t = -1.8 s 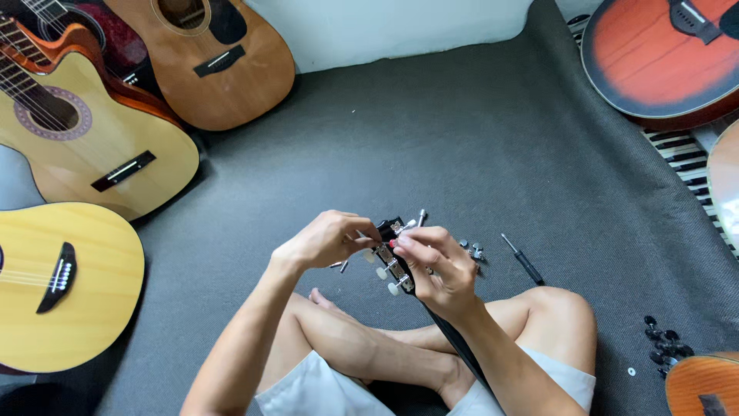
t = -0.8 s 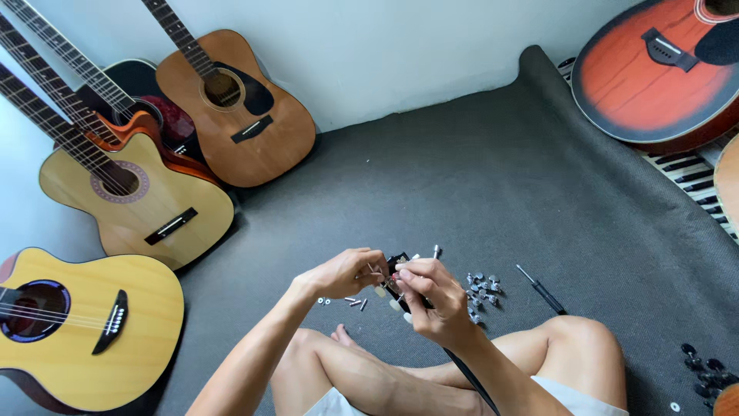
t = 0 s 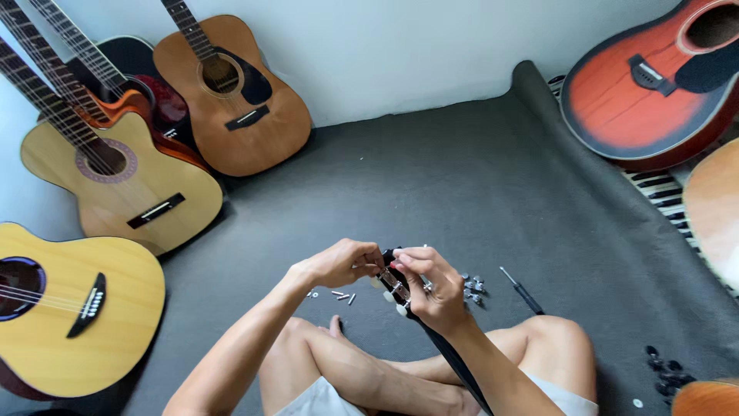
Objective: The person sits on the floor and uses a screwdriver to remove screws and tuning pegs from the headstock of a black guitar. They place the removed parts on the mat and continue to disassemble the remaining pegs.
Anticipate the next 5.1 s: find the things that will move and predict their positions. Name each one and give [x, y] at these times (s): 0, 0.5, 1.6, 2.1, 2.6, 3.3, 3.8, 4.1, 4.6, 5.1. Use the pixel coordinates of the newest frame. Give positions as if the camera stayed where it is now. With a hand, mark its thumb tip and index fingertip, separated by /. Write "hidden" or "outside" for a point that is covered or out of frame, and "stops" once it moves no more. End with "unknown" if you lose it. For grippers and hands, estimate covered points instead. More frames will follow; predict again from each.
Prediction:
right hand: [396, 266]/[396, 262] [394, 269]/[396, 261] [397, 265]/[400, 258] [393, 270]/[392, 261] [394, 267]/[398, 261] [404, 267]/[406, 259] stops

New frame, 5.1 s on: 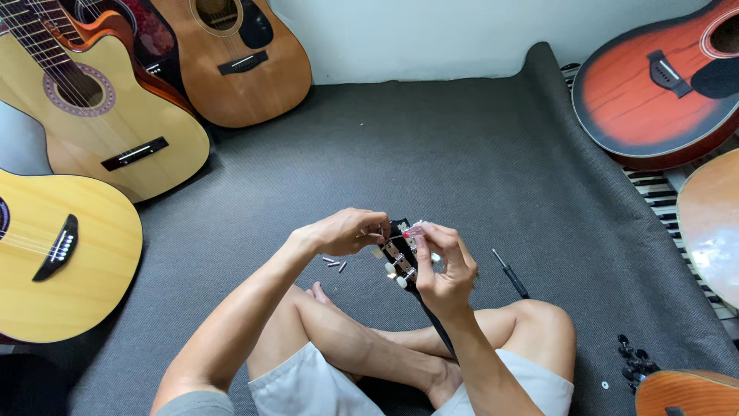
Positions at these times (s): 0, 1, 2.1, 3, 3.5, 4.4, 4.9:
right hand: [418, 239]/[424, 226] [407, 236]/[411, 228] [412, 238]/[412, 229] [412, 237]/[412, 227] [415, 236]/[420, 227] [411, 246]/[415, 239] [410, 241]/[416, 232]

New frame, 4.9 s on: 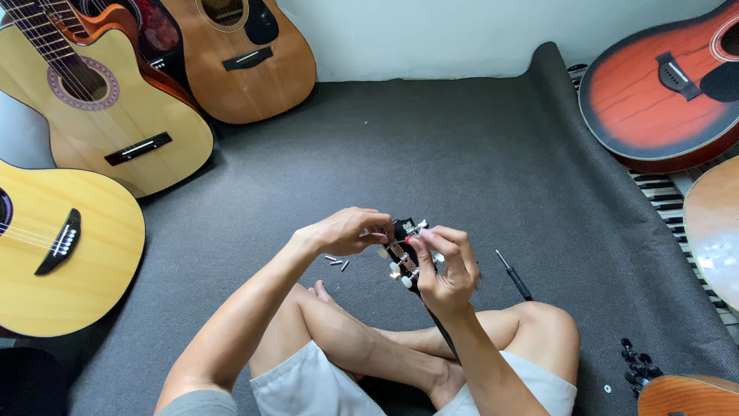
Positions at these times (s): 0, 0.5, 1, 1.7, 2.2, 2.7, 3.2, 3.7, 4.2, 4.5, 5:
black guitar: [436, 320] [441, 317] [449, 317] [453, 324] stops
red and clear handled screwdriver: [409, 239] [411, 232] [432, 223] [487, 234] [501, 244] [497, 252] [513, 236] [522, 260] [529, 259] stops
three-peg tuner strip with white buttons: [401, 261] [401, 261] [401, 261] [401, 261] [401, 261] [401, 261] [401, 261] [410, 290] [409, 297] [410, 296] [385, 258]
left hand: [390, 238]/[392, 239] [387, 241]/[390, 238] [390, 243]/[389, 241] [391, 232]/[392, 227] [324, 238]/[326, 243] [305, 255]/[297, 257] [342, 265]/[353, 265] [401, 319]/[405, 298] [401, 321]/[399, 312] [398, 313]/[396, 308] [369, 270]/[367, 268]
right hand: [415, 241]/[421, 232] [417, 228]/[425, 220] [447, 217]/[459, 208] [508, 220]/[517, 213] [520, 234]/[526, 229] [514, 244]/[513, 243] [532, 242]/[534, 245] [536, 274]/[536, 268] [538, 272]/[528, 260] [539, 273]/[526, 260] [543, 272]/[530, 259]

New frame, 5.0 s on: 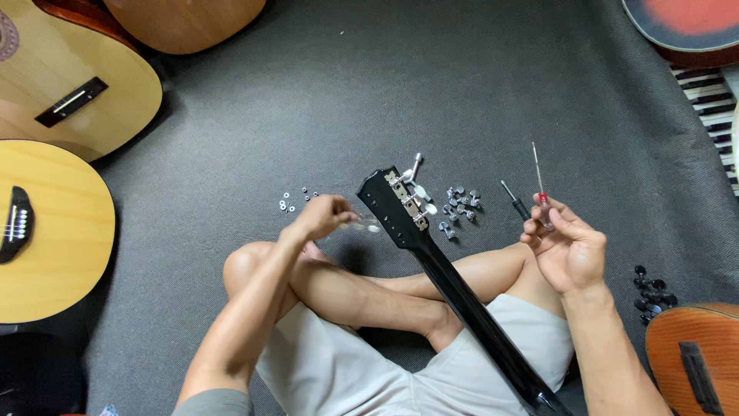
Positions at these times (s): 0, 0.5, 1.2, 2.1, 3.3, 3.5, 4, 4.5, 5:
red and clear handled screwdriver: [543, 198] [522, 184] [506, 176] [507, 174] [554, 198] [561, 201] [540, 208] [547, 198] [535, 202]
three-peg tuner strip with white buttons: [359, 222] [297, 190] [281, 202] [282, 210] stops
left hand: [355, 219]/[353, 217] [299, 176]/[294, 174] [275, 197]/[277, 189] [277, 200]/[274, 194] [385, 205]/[369, 179] [368, 209]/[361, 189] [366, 213]/[361, 209] [372, 211]/[369, 213] [373, 210]/[370, 212]
right hand: [552, 212]/[537, 196] [552, 212]/[538, 200] [554, 208]/[539, 199] [555, 207]/[540, 197] [541, 212]/[532, 207] [542, 211]/[532, 205] [531, 214]/[532, 211] [548, 206]/[544, 197] [518, 218]/[526, 203]

